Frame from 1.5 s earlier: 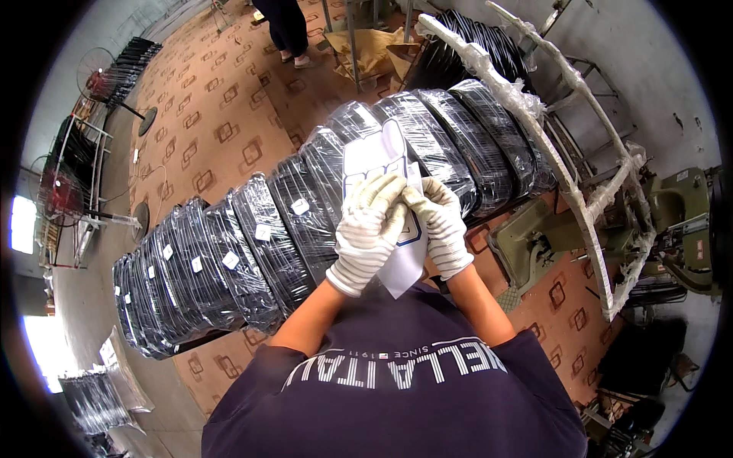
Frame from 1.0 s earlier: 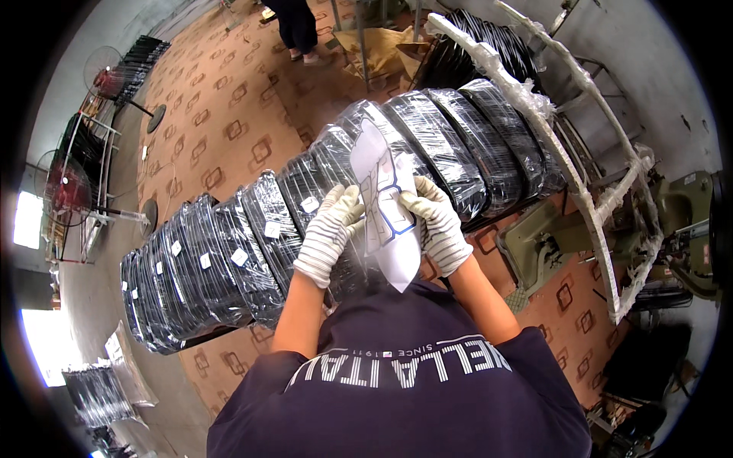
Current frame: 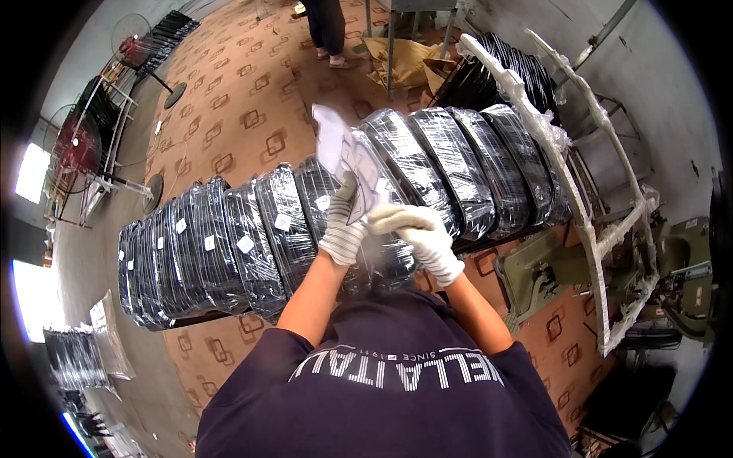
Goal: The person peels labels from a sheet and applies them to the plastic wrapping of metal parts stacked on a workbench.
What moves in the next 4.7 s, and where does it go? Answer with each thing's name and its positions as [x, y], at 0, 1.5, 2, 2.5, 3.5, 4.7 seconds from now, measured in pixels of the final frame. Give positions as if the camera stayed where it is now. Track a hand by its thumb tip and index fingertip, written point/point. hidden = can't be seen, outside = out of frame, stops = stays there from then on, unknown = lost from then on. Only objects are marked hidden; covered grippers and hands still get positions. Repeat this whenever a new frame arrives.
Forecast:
white sheet of blue-bordered labels: [349, 166] [377, 200] [356, 230] [339, 234] [352, 244] [367, 252]
left hand: [346, 173]/[364, 170] [389, 220]/[389, 206] [366, 223]/[365, 217] [324, 197]/[323, 192] [367, 206]/[367, 206] [386, 205]/[390, 206]
right hand: [395, 233]/[381, 230] [391, 222]/[390, 215] [375, 230]/[373, 219] [361, 197]/[378, 193] [392, 222]/[395, 218] [449, 178]/[454, 152]

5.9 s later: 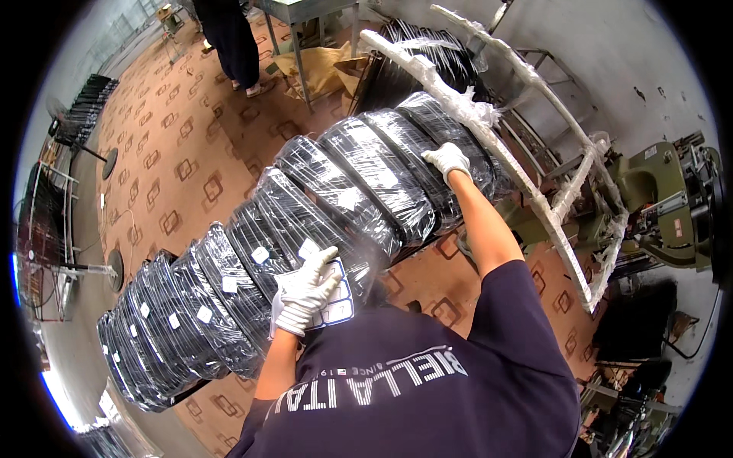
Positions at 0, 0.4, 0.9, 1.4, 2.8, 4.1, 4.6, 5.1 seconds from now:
white sheet of blue-bordered labels: [321, 294] [323, 292] [319, 293] [321, 284] [318, 266] [303, 273] [303, 274] [309, 271]
left hand: [339, 275]/[334, 251] [338, 273]/[334, 251] [316, 264]/[308, 247] [335, 277]/[335, 259] [264, 234]/[263, 228] [352, 251]/[348, 225] [354, 250]/[355, 223] [353, 240]/[355, 234]
right hand: [426, 155]/[441, 154] [430, 151]/[457, 139] [347, 251]/[352, 246] [340, 272]/[335, 268] [341, 247]/[338, 228] [363, 238]/[358, 238] [362, 252]/[362, 246] [366, 246]/[376, 233]

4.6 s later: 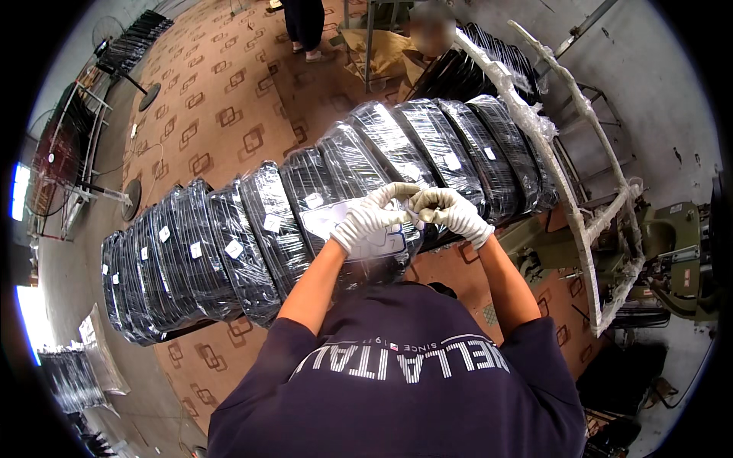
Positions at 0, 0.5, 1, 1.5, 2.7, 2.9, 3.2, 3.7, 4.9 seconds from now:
white sheet of blue-bordered labels: [355, 229] [358, 229] [360, 231] [361, 226] [369, 225] [371, 226] [368, 227] [362, 229] [344, 232]
small white numbered label: [412, 213] [416, 211] [409, 210] [503, 176] [513, 153] stops
left hand: [412, 216]/[416, 192] [410, 208]/[412, 203] [404, 197]/[407, 197] [411, 197]/[414, 196] [432, 200]/[437, 194] [434, 194]/[439, 188] [431, 196]/[438, 185] [434, 206]/[435, 184] [396, 208]/[411, 195]
right hand: [420, 220]/[419, 214] [422, 216]/[433, 207] [416, 217]/[417, 211] [510, 176]/[509, 178] [499, 149]/[510, 144] [455, 175]/[459, 176] [436, 201]/[442, 198] [437, 193]/[442, 190] [433, 245]/[428, 246]

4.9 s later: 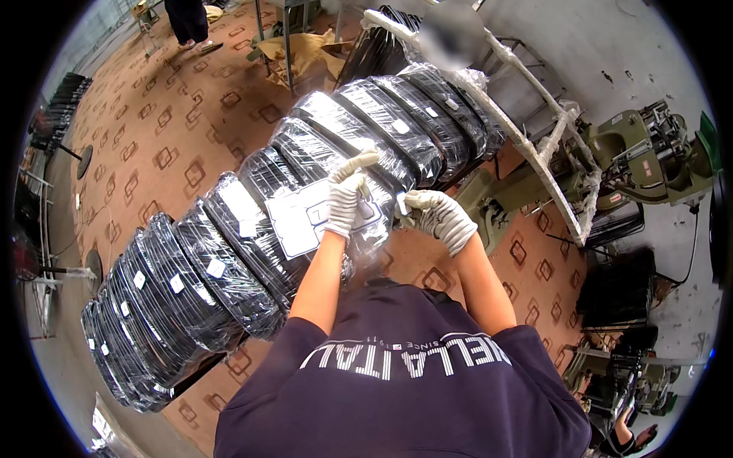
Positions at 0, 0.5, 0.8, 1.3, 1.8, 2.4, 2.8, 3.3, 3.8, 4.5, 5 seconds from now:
white sheet of blue-bordered labels: [321, 215] [319, 215] [371, 183] [494, 158] [499, 153] [499, 143] [489, 139] [445, 188] [431, 344] outside outside
small white numbered label: [402, 204] [377, 191] [431, 167] [500, 102] [468, 107] [484, 103] [514, 98] hidden hidden hidden hidden
left hand: [363, 178]/[374, 161] [327, 166]/[333, 146] [374, 162]/[366, 137] [497, 143]/[489, 139] [498, 140]/[489, 137] [493, 126]/[486, 123] [471, 119]/[467, 123] [382, 175]/[395, 183] [400, 347]/[394, 328] outside outside
right hand: [409, 200]/[405, 202] [383, 191]/[380, 187] [431, 173]/[429, 168] [497, 100]/[495, 100] [467, 109]/[468, 106] [480, 108]/[480, 113] [522, 130]/[504, 122] [473, 176]/[465, 172] [425, 329]/[402, 333] outside outside

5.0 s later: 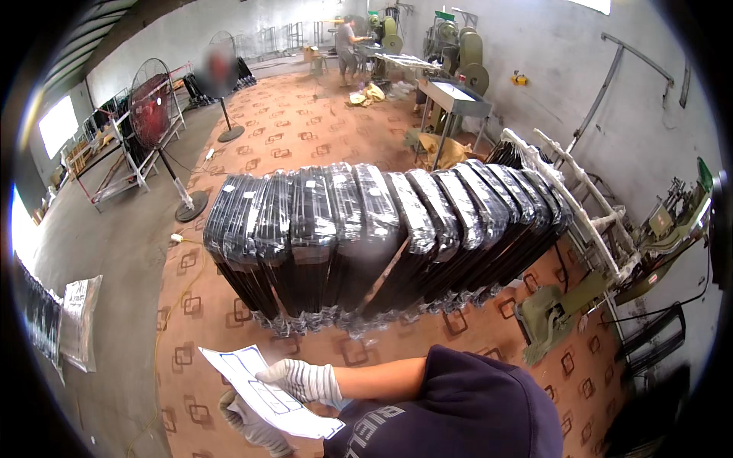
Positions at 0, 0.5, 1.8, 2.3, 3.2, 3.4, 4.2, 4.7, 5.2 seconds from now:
white sheet of blue-bordered labels: [266, 392] [156, 290] [190, 149] [256, 126] [363, 82] [376, 79] [431, 71] [445, 78] [433, 67]
scrap of white backing paper: hidden hidden hidden [241, 152] [329, 113] [345, 111] [384, 92] [398, 88] [408, 82]
left hand: [241, 400]/[235, 391] [155, 335]/[155, 331] [187, 163]/[185, 163] [245, 145]/[247, 150] [330, 110]/[330, 110] [344, 109]/[344, 108] [386, 90]/[384, 92] [396, 86]/[396, 85] [410, 82]/[407, 88]
right hand: [258, 372]/[248, 378] [162, 276]/[155, 281] [198, 148]/[197, 149] [265, 133]/[263, 132] [366, 92]/[368, 94] [379, 89]/[378, 91] [433, 79]/[434, 82] [446, 81]/[449, 82] [407, 76]/[412, 80]

